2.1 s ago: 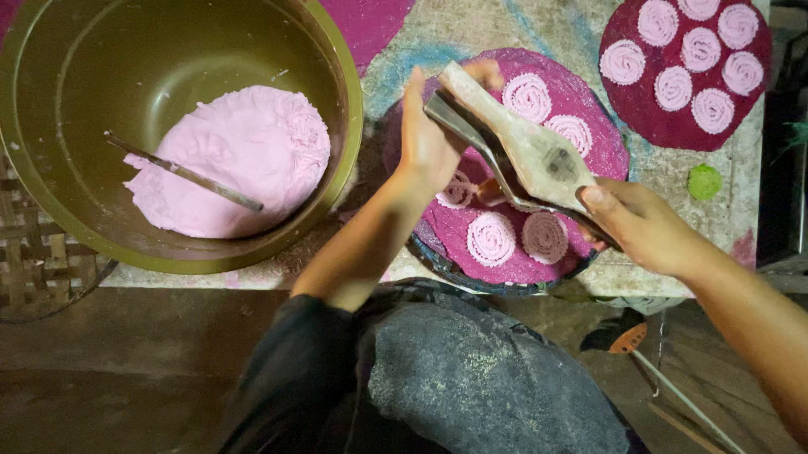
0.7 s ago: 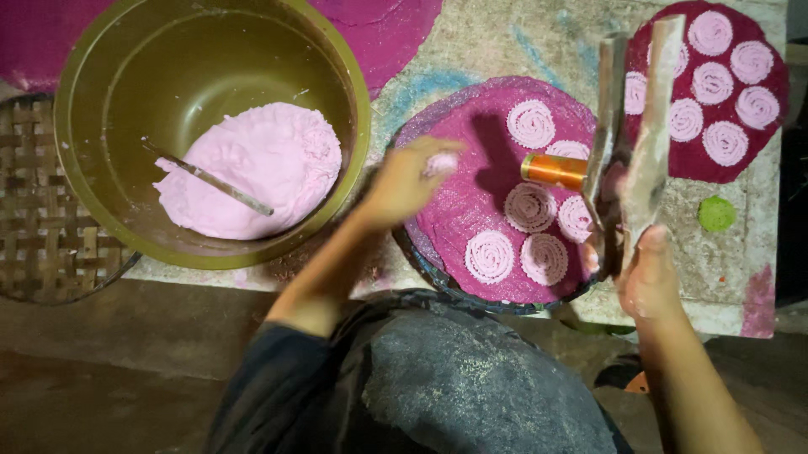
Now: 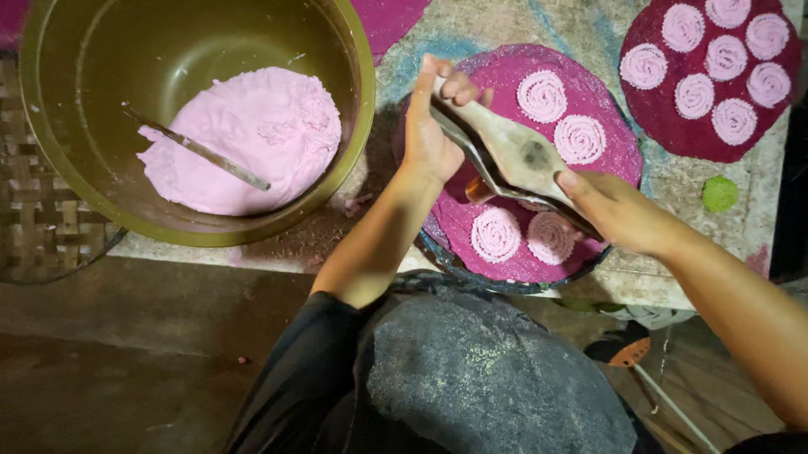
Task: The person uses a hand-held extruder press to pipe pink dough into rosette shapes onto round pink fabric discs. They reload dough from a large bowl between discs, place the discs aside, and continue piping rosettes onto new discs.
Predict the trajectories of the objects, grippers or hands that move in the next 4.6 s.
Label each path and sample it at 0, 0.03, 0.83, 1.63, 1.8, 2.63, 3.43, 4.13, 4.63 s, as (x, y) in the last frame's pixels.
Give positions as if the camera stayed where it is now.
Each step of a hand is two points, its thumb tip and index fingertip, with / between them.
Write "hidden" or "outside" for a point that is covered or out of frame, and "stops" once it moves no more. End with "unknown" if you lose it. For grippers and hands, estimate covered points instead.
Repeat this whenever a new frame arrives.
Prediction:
hand-held dough extruder press: (518, 161) (515, 160) (522, 156) (496, 148) (516, 163) (541, 136) (554, 96) (635, 134) (311, 337)
left hand: (424, 62)/(441, 78) (419, 63)/(436, 83) (416, 58)/(432, 79) (390, 42)/(401, 69) (418, 65)/(427, 87) (457, 33)/(464, 56) (474, 140)/(471, 107) (433, 181)/(452, 169) (343, 297)/(342, 302)
right hand: (565, 177)/(551, 191) (562, 176)/(551, 185) (569, 173)/(567, 184) (539, 169)/(531, 176) (563, 178)/(560, 188) (584, 157)/(590, 184) (589, 133)/(574, 157) (665, 197)/(600, 196) (370, 334)/(366, 275)

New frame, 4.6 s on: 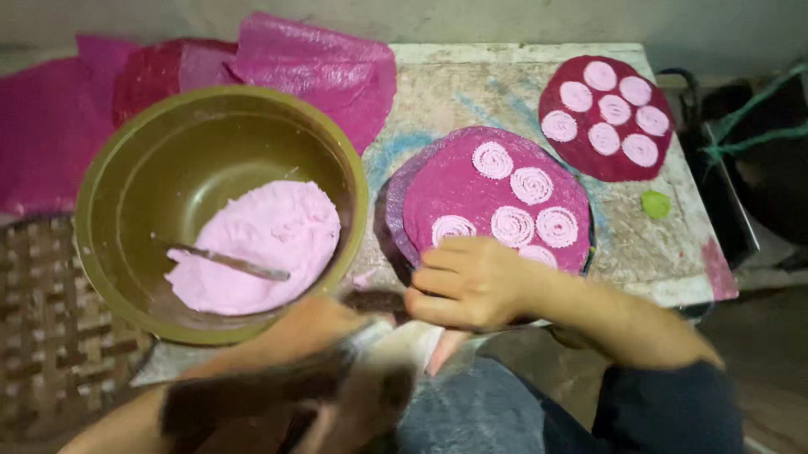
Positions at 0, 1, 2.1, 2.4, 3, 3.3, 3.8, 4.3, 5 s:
hand-held dough extruder press: (372, 372) (214, 232) (92, 244) (87, 258) (106, 250) (134, 244) (152, 252) (94, 212) (180, 211)
thin metal dough knife: (225, 260) (225, 260) (225, 260) (215, 236) (271, 285) (309, 242) (204, 253) (255, 229) (257, 201)
left hand: (387, 338)/(387, 344) (252, 265)/(260, 245) (128, 237)/(98, 227) (121, 245)/(80, 229) (142, 238)/(102, 225) (154, 248)/(91, 208) (179, 263)/(131, 215) (147, 231)/(74, 198) (187, 233)/(146, 194)
right hand: (424, 350)/(412, 297) (279, 240)/(245, 169) (245, 240)/(229, 232) (246, 236)/(232, 230) (287, 299)/(275, 284) (330, 235)/(328, 252) (241, 259)/(226, 251) (267, 245)/(248, 224) (272, 208)/(262, 202)

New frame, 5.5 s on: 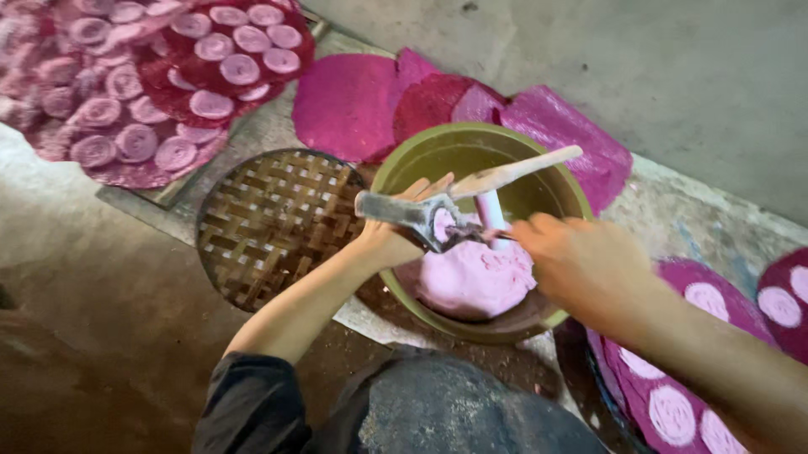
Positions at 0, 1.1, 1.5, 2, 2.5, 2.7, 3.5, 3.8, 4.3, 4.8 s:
hand-held dough extruder press: (439, 217) (486, 268) (492, 295) (680, 357) outside outside (785, 398) (754, 354) (775, 341) (777, 378)
thin metal dough knife: (482, 233) hidden hidden (447, 258) stops
round pink fabric disc with rosettes: (688, 366) (688, 366) (688, 366) (688, 366) (673, 362) (687, 370) (712, 370) stops
round black plastic tray: (682, 376) (682, 376) (682, 376) (682, 376) (677, 374) (686, 377) (704, 369) stops
left hand: (445, 231)/(444, 176) (481, 306)/(485, 269) (496, 334)/(500, 305) (645, 361)/(658, 339) (626, 289)/(625, 275) (610, 332)/(592, 307) (721, 265)/(779, 292) (682, 242)/(705, 265) (694, 224)/(725, 249) (676, 365)/(673, 337)
right hand: (542, 261)/(519, 240) (575, 262)/(579, 205) (523, 337)/(539, 292) outside/(656, 410) outside outside outside (790, 397)/(756, 427) outside/(780, 424) outside/(780, 451)

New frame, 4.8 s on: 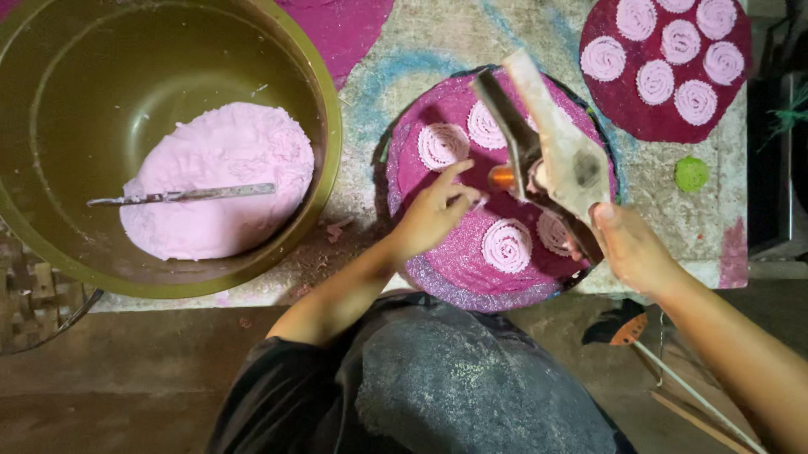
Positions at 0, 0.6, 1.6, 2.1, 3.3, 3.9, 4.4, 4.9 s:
hand-held dough extruder press: (562, 169) (602, 171) (521, 173) (533, 165) (529, 143) (556, 156) (568, 134) (615, 167)
left hand: (469, 199)/(469, 165) (366, 195)/(379, 188) (405, 73)/(436, 102) (400, 59)/(439, 89) (410, 35)/(445, 63) (451, 40)/(483, 66) (509, 159)/(518, 123) (462, 179)/(466, 172)
right hand: (608, 206)/(573, 238) (658, 226)/(605, 183) (567, 199)/(570, 238) (581, 193)/(589, 236) (571, 173)/(573, 210) (602, 187)/(599, 219) (607, 171)/(594, 201) (661, 228)/(593, 216)

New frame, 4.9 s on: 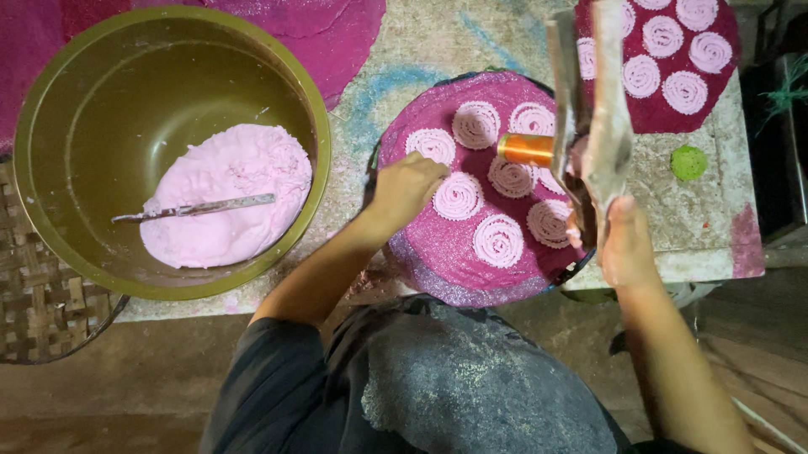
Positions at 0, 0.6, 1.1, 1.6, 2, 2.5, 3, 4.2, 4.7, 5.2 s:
hand-held dough extruder press: (587, 151) (639, 197) (612, 197) (493, 212) (478, 198) (666, 208) (641, 233) (649, 238) (649, 238) (639, 225)
round pink fabric disc with rosettes: (490, 183) (490, 183) (490, 183) (490, 183) (490, 183) (490, 183) (490, 183) (568, 111) (573, 40) (575, 26)
left hand: (447, 177)/(450, 171) (423, 202)/(440, 182) (433, 197)/(449, 161) (397, 141)/(420, 149) (379, 182)/(402, 167) (394, 231)/(380, 209) (410, 198)/(399, 182) (525, 46)/outside outside (395, 200)/(390, 171)
right hand: (634, 205)/(575, 202) (677, 252)/(627, 216) (658, 256)/(594, 225) (544, 216)/(540, 260) (533, 225)/(534, 240) (644, 243)/(670, 260) (613, 222)/(645, 201) (744, 72)/(762, 33) (724, 33)/outside (623, 263)/(660, 250)

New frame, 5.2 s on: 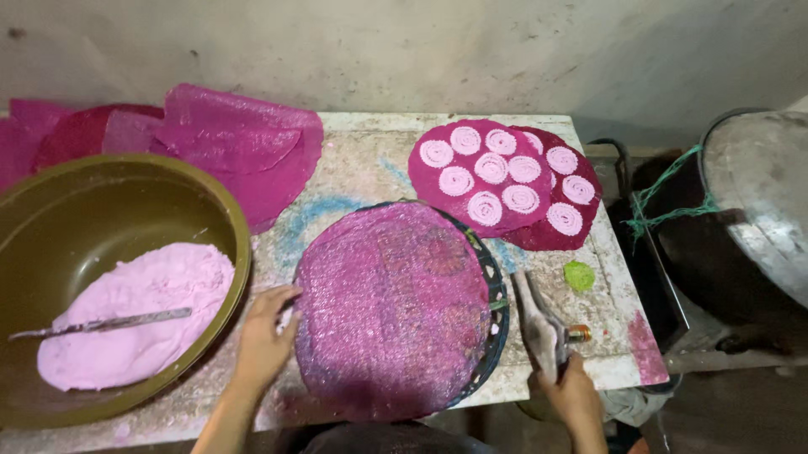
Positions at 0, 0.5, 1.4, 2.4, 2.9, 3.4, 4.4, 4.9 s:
hand-held dough extruder press: (545, 333) (250, 366) (34, 372) outside outside outside outside outside
thin metal dough knife: (104, 324) (104, 324) (104, 324) (104, 324) (104, 324) (78, 293) (62, 318) outside
left hand: (301, 313)/(298, 286) (286, 395)/(298, 359) (15, 386)/(59, 372) (27, 326)/outside outside outside (32, 348)/outside outside
right hand: (537, 371)/(569, 357) (296, 422)/(304, 370) (131, 306)/(92, 300) outside (122, 320)/(95, 290) (109, 298)/(112, 291) (86, 313)/(107, 308) (56, 319)/(21, 285)

